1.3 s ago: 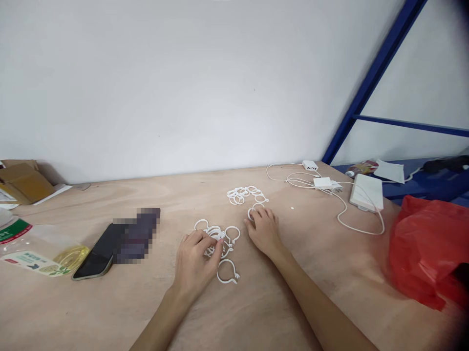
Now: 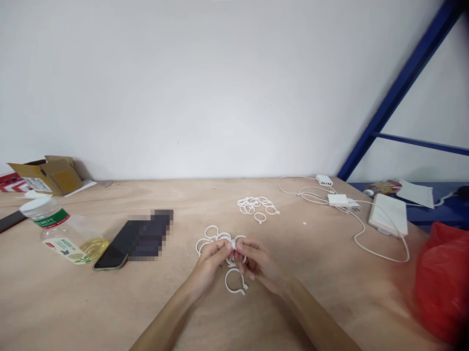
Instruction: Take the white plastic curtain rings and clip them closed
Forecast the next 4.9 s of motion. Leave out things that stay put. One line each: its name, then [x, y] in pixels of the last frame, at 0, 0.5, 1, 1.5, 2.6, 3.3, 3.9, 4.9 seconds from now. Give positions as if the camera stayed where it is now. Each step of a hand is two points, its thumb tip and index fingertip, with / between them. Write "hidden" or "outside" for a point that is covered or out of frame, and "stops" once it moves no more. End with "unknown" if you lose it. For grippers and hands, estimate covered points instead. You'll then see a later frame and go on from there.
white plastic curtain ring: [233, 251] [232, 256] [232, 255] [204, 280] stops
white plastic curtain ring: [260, 217] [260, 217] [260, 217] [260, 217] [260, 217] [258, 219] [217, 249] hidden
left hand: [234, 241]/[234, 259] [232, 244]/[230, 257] [225, 241]/[221, 259] [203, 228]/[203, 221] [206, 230]/[205, 215] [216, 234]/[218, 225] [223, 236]/[228, 232] [228, 240]/[227, 246]
right hand: [235, 241]/[237, 257] [236, 242]/[240, 258] [245, 237]/[247, 255] [240, 235]/[239, 241] [265, 230]/[260, 220] [259, 230]/[258, 218] [231, 241]/[232, 246] [253, 225]/[249, 223]

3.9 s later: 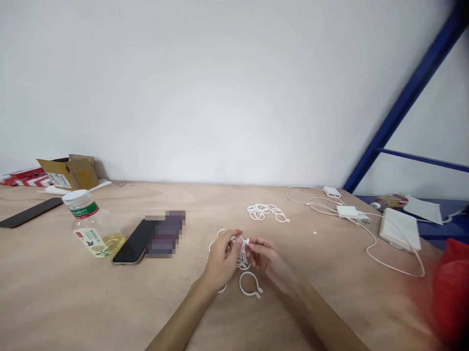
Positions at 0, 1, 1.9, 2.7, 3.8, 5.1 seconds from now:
white plastic curtain ring: hidden [261, 214] [256, 229] [250, 252] hidden hidden
white plastic curtain ring: hidden hidden hidden hidden [261, 218] [252, 256]
left hand: [240, 237]/[243, 235] [244, 242]/[242, 248] [241, 241]/[246, 248] [250, 242]/[245, 260] [239, 248]/[244, 247] [252, 247]/[246, 265]
right hand: [248, 242]/[248, 248] [266, 230]/[261, 228] [263, 227]/[262, 241] [254, 246]/[258, 263] [259, 220]/[258, 222] [257, 248]/[261, 265]

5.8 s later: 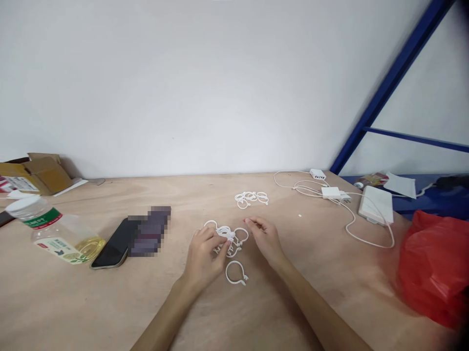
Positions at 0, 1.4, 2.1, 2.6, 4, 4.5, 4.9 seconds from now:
white plastic curtain ring: [243, 204] [241, 231] [231, 246] [233, 241] hidden hidden hidden
left hand: [230, 240]/[232, 246] [229, 238]/[232, 232] [234, 239]/[227, 253] [234, 238]/[232, 244] [237, 245]/[240, 251] [235, 238]/[235, 250] [234, 240]/[231, 253]
right hand: [247, 219]/[244, 222] [243, 227]/[241, 229] [235, 238]/[239, 250] [243, 221]/[241, 228] [247, 226]/[240, 238] [238, 242]/[240, 240] [238, 244]/[236, 252]

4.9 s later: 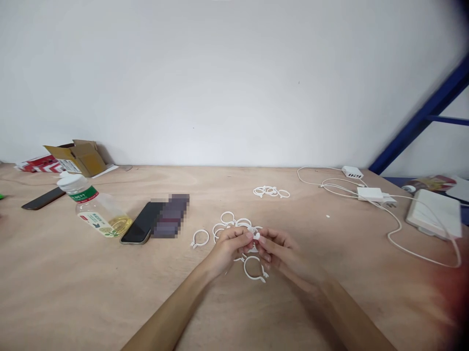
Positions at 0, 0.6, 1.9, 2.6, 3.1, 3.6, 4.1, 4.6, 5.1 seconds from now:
white plastic curtain ring: [284, 194] [284, 194] [284, 194] [286, 199] [265, 225] [269, 221] hidden hidden hidden
left hand: [255, 233]/[250, 246] [248, 229]/[244, 249] [245, 236]/[253, 234] [245, 234]/[252, 233] [254, 230]/[255, 244] [249, 230]/[246, 244] [251, 242]/[257, 248] [250, 241]/[254, 241] [251, 242]/[257, 242]
right hand: [259, 238]/[255, 245] [271, 236]/[270, 247] [279, 208]/[280, 201] [286, 204]/[281, 204] [255, 232]/[260, 244] [267, 233]/[270, 243] [279, 213]/[275, 207] [271, 204]/[271, 202] [272, 204]/[271, 203]

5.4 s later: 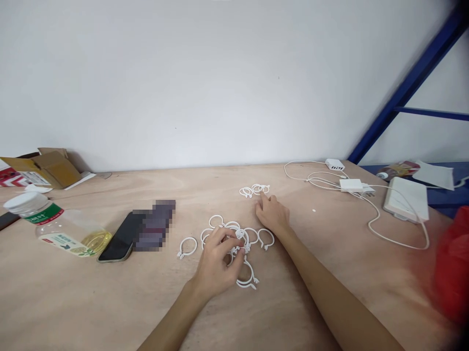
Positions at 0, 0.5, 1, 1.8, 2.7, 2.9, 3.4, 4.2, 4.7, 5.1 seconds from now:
white plastic curtain ring: hidden [260, 200] [268, 217] [247, 252] [243, 244] hidden hidden hidden hidden hidden
white plastic curtain ring: hidden hidden hidden hidden hidden hidden [256, 196] [244, 247] [244, 251] hidden
left hand: [240, 248]/[245, 248] [239, 247]/[246, 248] [236, 238]/[242, 236] [248, 245]/[245, 258] [244, 245]/[246, 253] [242, 253]/[246, 251] [241, 252]/[246, 250] [246, 240]/[242, 258] [236, 239]/[234, 258] [248, 256]/[243, 271]
right hand: [258, 201]/[261, 192] [255, 203]/[260, 206] [272, 207]/[264, 221] [246, 232]/[251, 253] [256, 220]/[253, 227] [260, 206]/[257, 202] [252, 199]/[252, 198] [246, 235]/[251, 255] [252, 238]/[254, 253] [256, 201]/[250, 199]

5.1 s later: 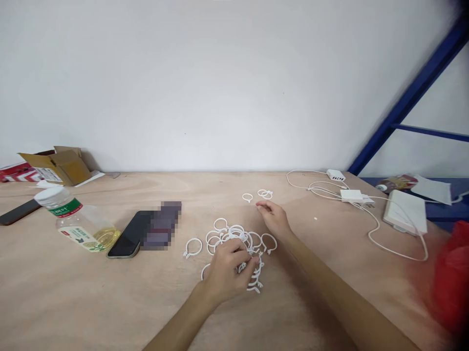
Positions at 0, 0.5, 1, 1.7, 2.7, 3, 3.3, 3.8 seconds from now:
white plastic curtain ring: [247, 197] [251, 202] [239, 239] [249, 242] hidden hidden hidden hidden
white plastic curtain ring: hidden hidden [263, 193] [263, 193] [263, 193] [263, 193] [232, 192] [227, 224]
left hand: [253, 258]/[248, 273] [247, 249]/[248, 258] [242, 232]/[243, 247] [240, 235]/[231, 252] [242, 241]/[243, 252] [243, 242]/[244, 254] [244, 243]/[244, 257] [227, 227]/[229, 219]
right hand: [259, 207]/[254, 205] [251, 203]/[249, 204] [243, 236]/[248, 247] [255, 233]/[256, 244] [259, 203]/[257, 201] [251, 200]/[247, 192] [238, 198]/[234, 196] [240, 223]/[241, 229]

